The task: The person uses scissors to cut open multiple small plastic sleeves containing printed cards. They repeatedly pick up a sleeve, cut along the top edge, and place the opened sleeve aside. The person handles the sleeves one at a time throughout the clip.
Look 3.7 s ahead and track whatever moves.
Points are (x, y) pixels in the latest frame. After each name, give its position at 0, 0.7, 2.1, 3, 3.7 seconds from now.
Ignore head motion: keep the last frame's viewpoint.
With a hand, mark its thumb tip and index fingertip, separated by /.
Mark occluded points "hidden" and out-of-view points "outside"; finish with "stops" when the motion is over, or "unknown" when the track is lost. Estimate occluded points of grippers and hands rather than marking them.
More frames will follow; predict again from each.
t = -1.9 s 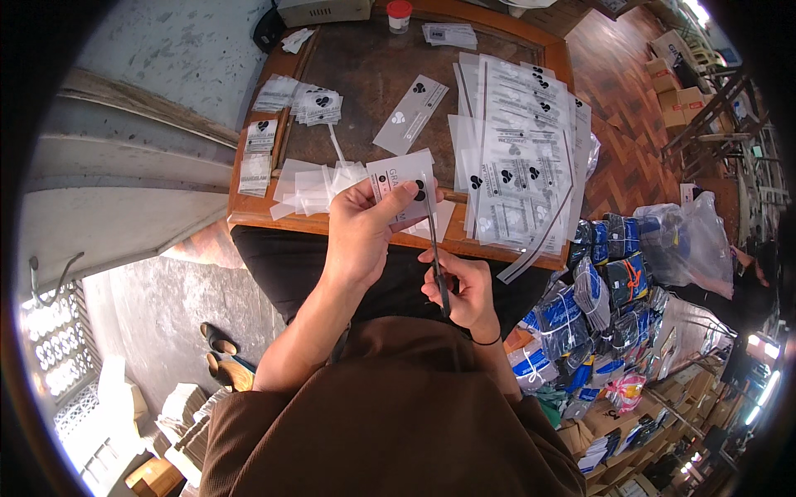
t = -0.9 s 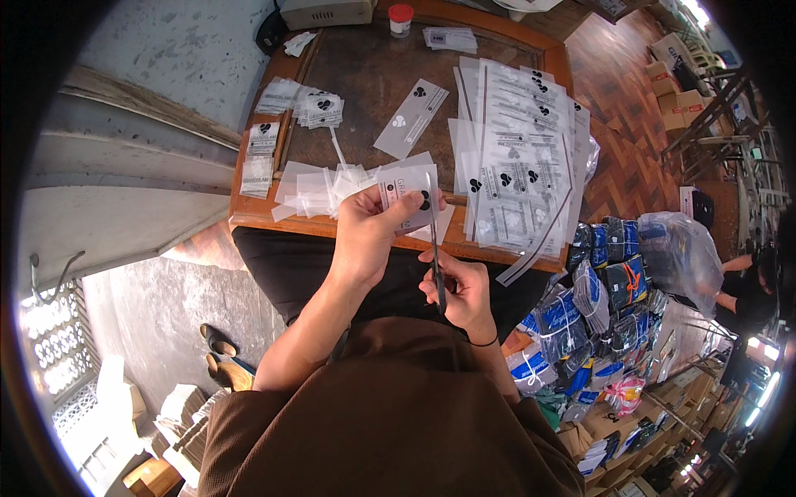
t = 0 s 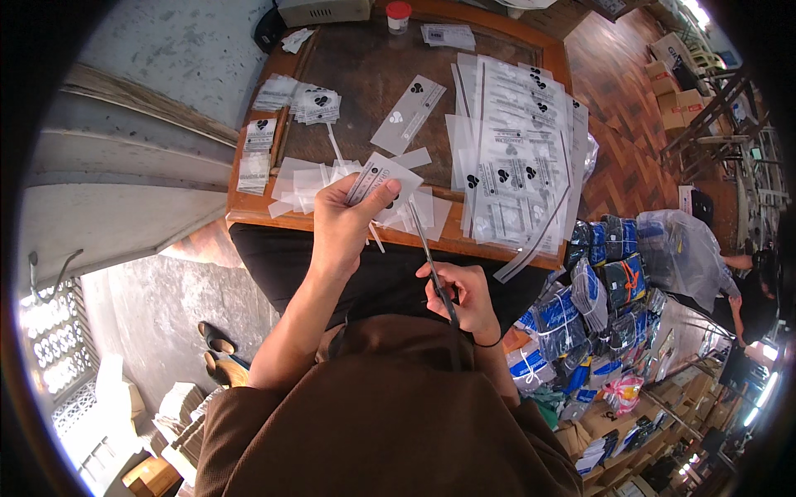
black-handled scissors: (433, 271) (428, 276) (444, 271) (437, 264) (441, 245)
small plastic sleeve with black heart logo: (383, 188) (379, 190) (400, 211) (396, 207) (322, 166)
left hand: (395, 188)/(392, 183) (398, 193)/(393, 189) (417, 220)/(412, 215) (415, 213)/(412, 210) (337, 170)/(329, 156)
right hand: (423, 304)/(422, 274) (420, 311)/(416, 282) (430, 297)/(430, 267) (423, 284)/(423, 263) (428, 268)/(427, 252)

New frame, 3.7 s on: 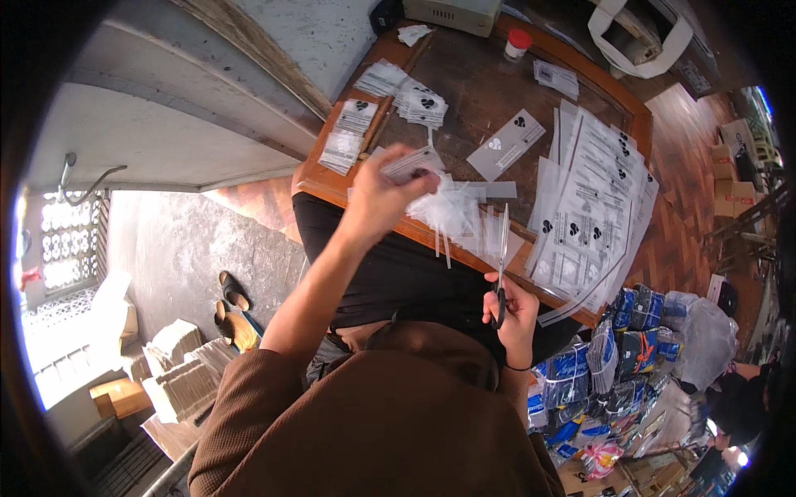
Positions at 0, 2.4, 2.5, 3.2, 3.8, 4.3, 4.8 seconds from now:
black-handled scissors: (501, 276) (526, 303) (527, 304) (522, 293) (515, 292) (574, 253) (581, 247)
small plastic sleeve with black heart logo: (414, 166) (359, 115) stops
long plastic sleeve with white heart logo: (505, 144) (505, 144) (505, 144) (516, 133) (527, 139) (528, 229) (498, 225)
left hand: (429, 176)/(424, 160) (549, 214)/(561, 178) (547, 202)/(555, 166) (500, 157)/(486, 128) (504, 155)/(499, 130) (498, 227)/(504, 207) (452, 203)/(463, 189)
right hand: (484, 293)/(486, 278) (501, 318)/(515, 296) (505, 319)/(518, 297) (498, 310)/(511, 288) (493, 310)/(504, 288) (537, 264)/(552, 243) (546, 238)/(569, 231)

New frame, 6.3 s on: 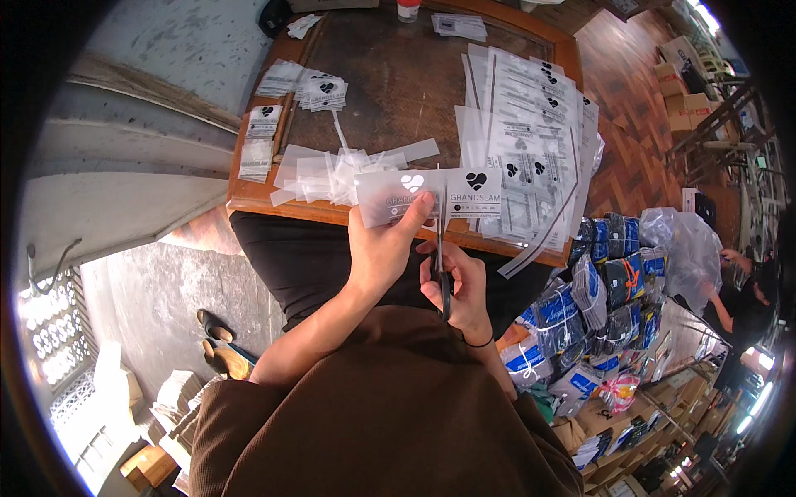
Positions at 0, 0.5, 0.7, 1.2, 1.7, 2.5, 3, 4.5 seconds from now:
black-handled scissors: (440, 257) (441, 257) (439, 255) (438, 256) (445, 255) (501, 200) (532, 179) (446, 258)
long plastic sleeve with white heart logo: (420, 195) (421, 195) (418, 194) (396, 191) (393, 187) (429, 202) (446, 212) (407, 165)
small plastic sleeve piece with black heart logo: hidden hidden hidden (461, 179) (461, 179) (461, 179) (495, 206) (482, 186)
left hand: (428, 196)/(425, 195) (429, 198)/(426, 195) (426, 195)/(425, 194) (424, 191)/(423, 194) (420, 193)/(417, 194) (438, 222)/(424, 221) (438, 230)/(424, 226) (419, 185)/(429, 178)
right hand: (416, 287)/(423, 250) (418, 283)/(425, 253) (416, 282)/(423, 253) (415, 277)/(423, 253) (426, 275)/(431, 250) (490, 217)/(496, 186) (493, 190)/(513, 167) (426, 284)/(432, 252)

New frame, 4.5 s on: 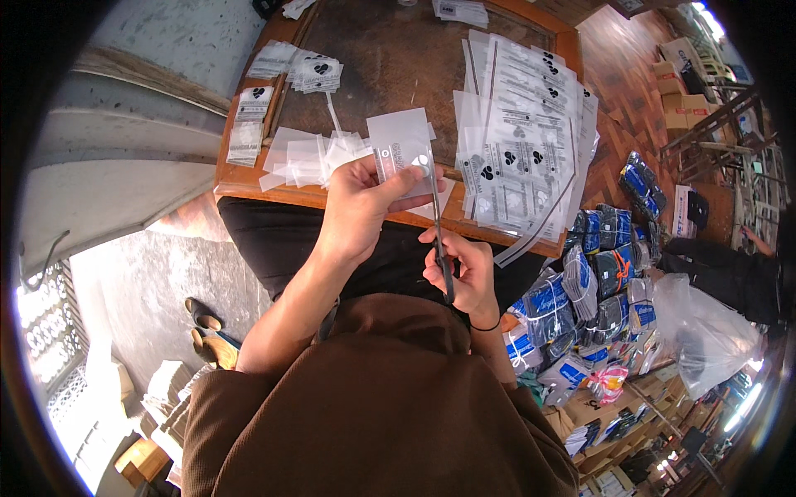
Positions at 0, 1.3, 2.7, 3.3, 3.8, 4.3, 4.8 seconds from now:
long plastic sleeve with white heart logo: (403, 149) (412, 159) (401, 160) (418, 186) (412, 191) (389, 180) (384, 174)
left hand: (414, 170)/(425, 163) (423, 177)/(431, 171) (394, 168)/(396, 169) (416, 192)/(408, 199) (412, 193)/(408, 199) (399, 185)/(400, 187) (398, 181)/(394, 186)
right hand: (419, 272)/(425, 240) (420, 260)/(426, 236) (438, 305)/(428, 269) (431, 285)/(437, 261) (432, 281)/(437, 261) (421, 272)/(421, 246) (419, 262)/(418, 243)

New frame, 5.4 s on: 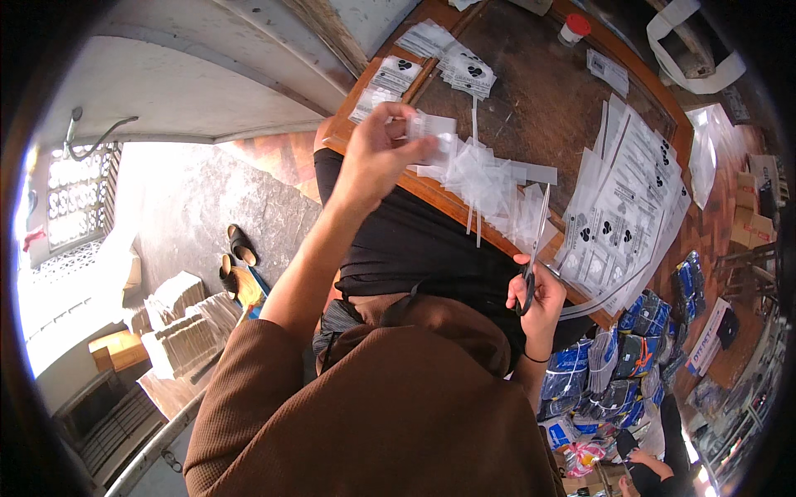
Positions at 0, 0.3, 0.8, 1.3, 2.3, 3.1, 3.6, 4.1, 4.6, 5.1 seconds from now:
black-handled scissors: (531, 265) (527, 264) (528, 266) (548, 290) (595, 265) (557, 262) (511, 277) stops
long plastic sleeve with white heart logo: (429, 138) (391, 128) (378, 109) stops
small plastic sleeve piece with black heart logo: (578, 232) (578, 232) (578, 232) (578, 232) (557, 224) (520, 198) (514, 196) stops
left hand: (434, 142)/(429, 123) (372, 117)/(374, 113) (356, 105)/(349, 101) (558, 224)/(575, 204) (569, 244)/(555, 200) (527, 204)/(532, 199) (523, 193)/(525, 195) (525, 195)/(523, 201) (522, 196)/(527, 194) (523, 196)/(528, 195)
right hand: (514, 276)/(516, 258) (506, 278)/(513, 257) (504, 283)/(513, 259) (523, 297)/(540, 277) (559, 260)/(582, 246) (526, 286)/(531, 253) (485, 294)/(500, 270) stops

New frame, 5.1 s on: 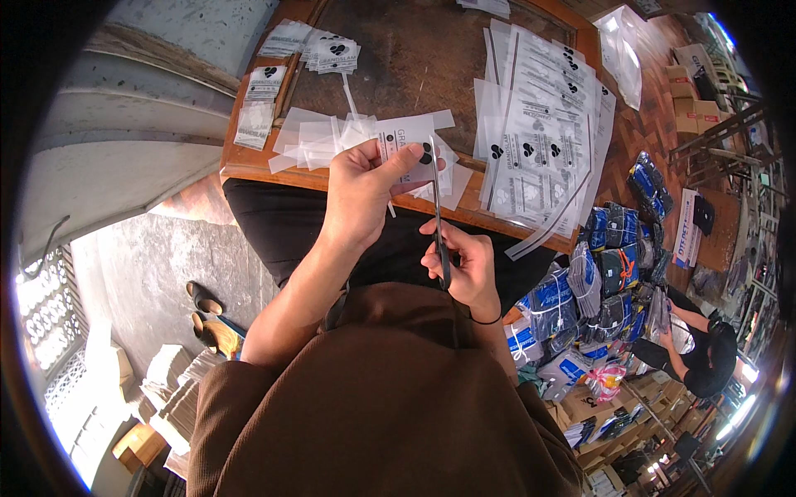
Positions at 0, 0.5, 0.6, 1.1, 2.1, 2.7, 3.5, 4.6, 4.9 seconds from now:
black-handled scissors: (439, 234) (443, 234) (440, 234) (448, 247) (452, 242) (450, 236) (542, 171) (512, 158) (512, 158)
small plastic sleeve piece with black heart logo: (407, 152) (411, 156) (408, 156) (396, 157) (407, 177) (405, 172) (340, 149) (301, 104) (285, 82)
left hand: (413, 149)/(422, 146) (417, 156)/(420, 152) (415, 154)/(415, 149) (412, 166)/(411, 165) (425, 185)/(426, 182) (425, 181)/(428, 175) (355, 153)/(360, 149) (268, 110)/(269, 109) (257, 113)/(243, 102)
right hand: (416, 260)/(424, 231) (419, 256)/(427, 231) (418, 258)/(425, 231) (431, 277)/(433, 246) (435, 271)/(435, 238) (432, 260)/(435, 234) (544, 191)/(553, 170) (292, 107)/(293, 103) (282, 76)/(280, 64)

